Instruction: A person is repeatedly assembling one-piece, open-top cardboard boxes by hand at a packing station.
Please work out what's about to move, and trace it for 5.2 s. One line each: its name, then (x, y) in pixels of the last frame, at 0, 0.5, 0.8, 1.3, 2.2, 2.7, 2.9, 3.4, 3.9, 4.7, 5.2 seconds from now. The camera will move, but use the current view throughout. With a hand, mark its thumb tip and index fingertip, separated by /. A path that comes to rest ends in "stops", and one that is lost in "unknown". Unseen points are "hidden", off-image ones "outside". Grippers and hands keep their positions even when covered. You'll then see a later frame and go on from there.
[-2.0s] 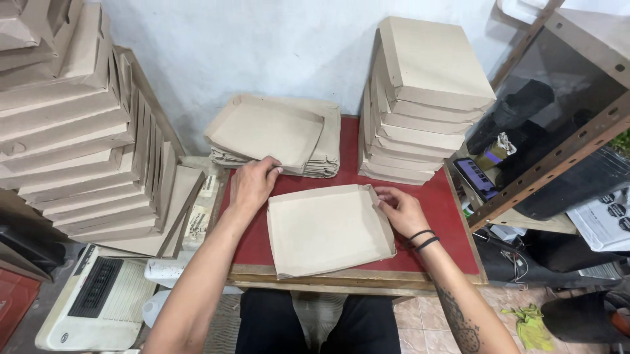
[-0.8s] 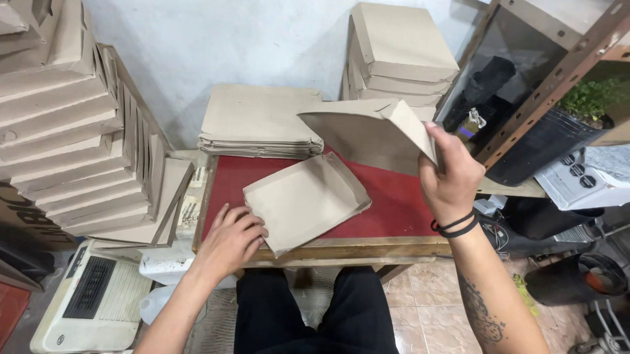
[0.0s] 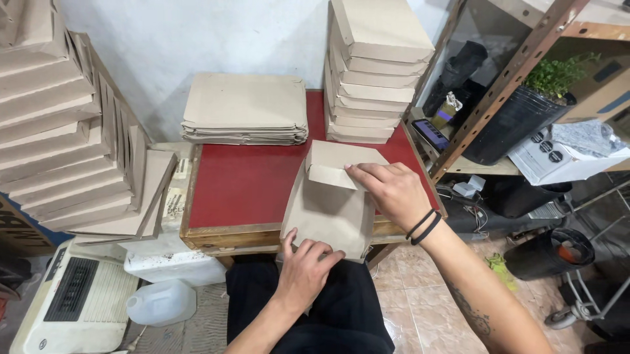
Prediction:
brown cardboard box lid: (343, 165) (341, 181) (350, 184) (347, 186) (341, 186) (343, 184) (343, 185) (341, 185) (338, 182) (334, 179) (332, 191)
left hand: (327, 258)/(341, 255) (348, 240)/(348, 244) (328, 241)/(334, 239) (320, 232)/(303, 217) (299, 230)/(303, 212) (301, 230)/(303, 212) (299, 230)/(300, 213) (332, 245)/(338, 216) (344, 239)/(341, 216) (343, 238)/(342, 216) (312, 238)/(320, 224)
right hand: (369, 177)/(349, 168) (345, 224)/(329, 212) (360, 241)/(347, 217) (348, 242)/(339, 223) (340, 244)/(335, 228) (340, 244)/(333, 229) (356, 248)/(352, 226) (356, 252)/(351, 235) (358, 244)/(353, 230) (354, 242)/(353, 224) (354, 224)/(354, 204)

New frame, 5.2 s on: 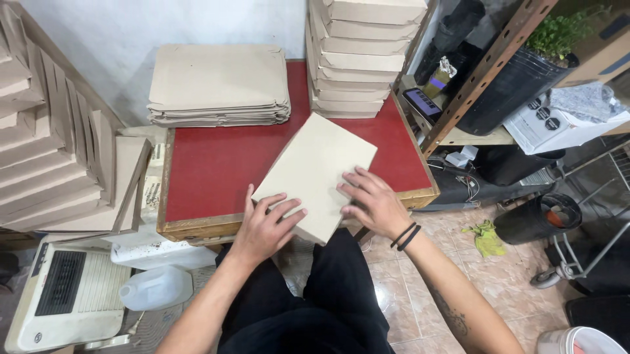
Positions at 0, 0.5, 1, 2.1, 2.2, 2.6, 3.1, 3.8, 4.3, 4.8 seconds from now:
brown cardboard box lid: (315, 175) (284, 183) (287, 178) (296, 174) (295, 175) (298, 177) (306, 183) (310, 179) (320, 117) outside
left hand: (297, 226)/(304, 212) (246, 191)/(243, 183) (233, 156)/(241, 141) (245, 139)/(245, 144) (244, 140)/(243, 145) (259, 147)/(252, 151) (266, 185)/(265, 171) (269, 187)/(275, 180) (268, 166)/(266, 123) (348, 5)/outside
right hand: (340, 209)/(339, 187) (329, 194)/(325, 186) (337, 143)/(336, 143) (333, 133)/(332, 127) (328, 136)/(328, 132) (322, 145)/(322, 129) (324, 160)/(322, 145) (333, 236)/(318, 210) (363, 177)/(348, 163) (420, 30)/outside

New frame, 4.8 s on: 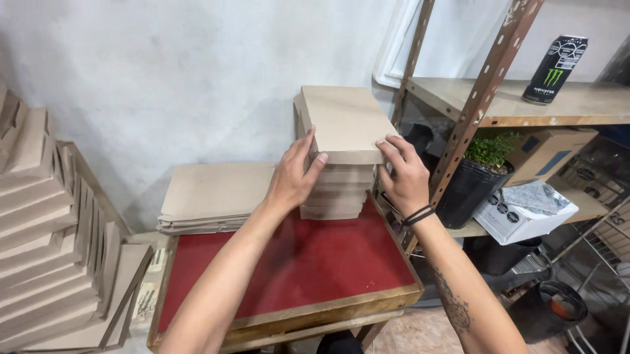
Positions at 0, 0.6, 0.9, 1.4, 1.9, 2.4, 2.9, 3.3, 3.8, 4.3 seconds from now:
brown cardboard box lid: (346, 122) (337, 111) (335, 111) (339, 116) stops
die-cut cardboard box blank: (220, 192) (220, 192) (220, 192) (220, 192) (220, 192) (220, 193) (221, 196) (228, 203) (247, 240) (280, 278)
left hand: (326, 152)/(313, 126) (318, 130)/(310, 114) (324, 134)/(314, 114) (271, 177)/(267, 164) (234, 226)/(236, 219) (226, 226)/(232, 222) (232, 231)/(233, 228) (202, 240)/(213, 231) (189, 284)/(192, 255) (233, 292)/(233, 275)
right hand: (382, 159)/(379, 142) (354, 144)/(357, 125) (356, 144)/(359, 124) (350, 174)/(348, 155) (268, 231)/(265, 220) (256, 223)/(255, 220) (261, 231)/(260, 226) (268, 230)/(264, 231) (299, 255)/(286, 257) (323, 307)/(321, 300)

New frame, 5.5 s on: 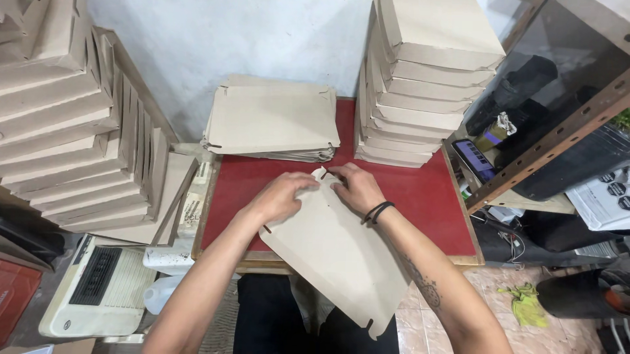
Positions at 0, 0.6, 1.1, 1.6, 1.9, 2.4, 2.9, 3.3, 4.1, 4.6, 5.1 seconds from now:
die-cut cardboard box blank: (337, 249) (342, 247) (350, 243) (343, 247) (340, 247) (332, 259) (322, 260) (322, 261) (328, 213) (354, 229) (356, 232)
left hand: (296, 202)/(316, 184) (315, 177)/(320, 173) (319, 178)/(323, 175) (314, 181)/(319, 172) (284, 179)/(277, 169) (292, 200)/(293, 184) (292, 182)/(298, 179) (301, 185)/(305, 181) (270, 195)/(261, 175) (294, 200)/(299, 183) (299, 188)/(305, 182)
right hand: (334, 186)/(330, 171) (335, 186)/(330, 183) (331, 184)/(328, 184) (338, 182)/(334, 174) (359, 185)/(364, 177) (323, 189)/(315, 183) (317, 187)/(310, 184) (316, 186)/(310, 183) (382, 186)/(385, 175) (333, 184)/(323, 177) (330, 188)/(322, 185)

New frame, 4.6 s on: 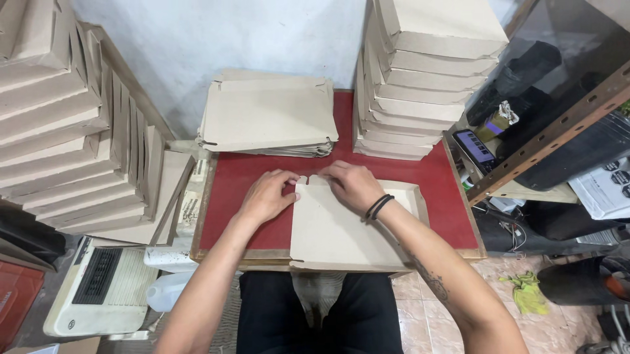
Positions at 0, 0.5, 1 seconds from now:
left hand: (294, 198)/(298, 180) (298, 186)/(304, 179) (296, 186)/(305, 181)

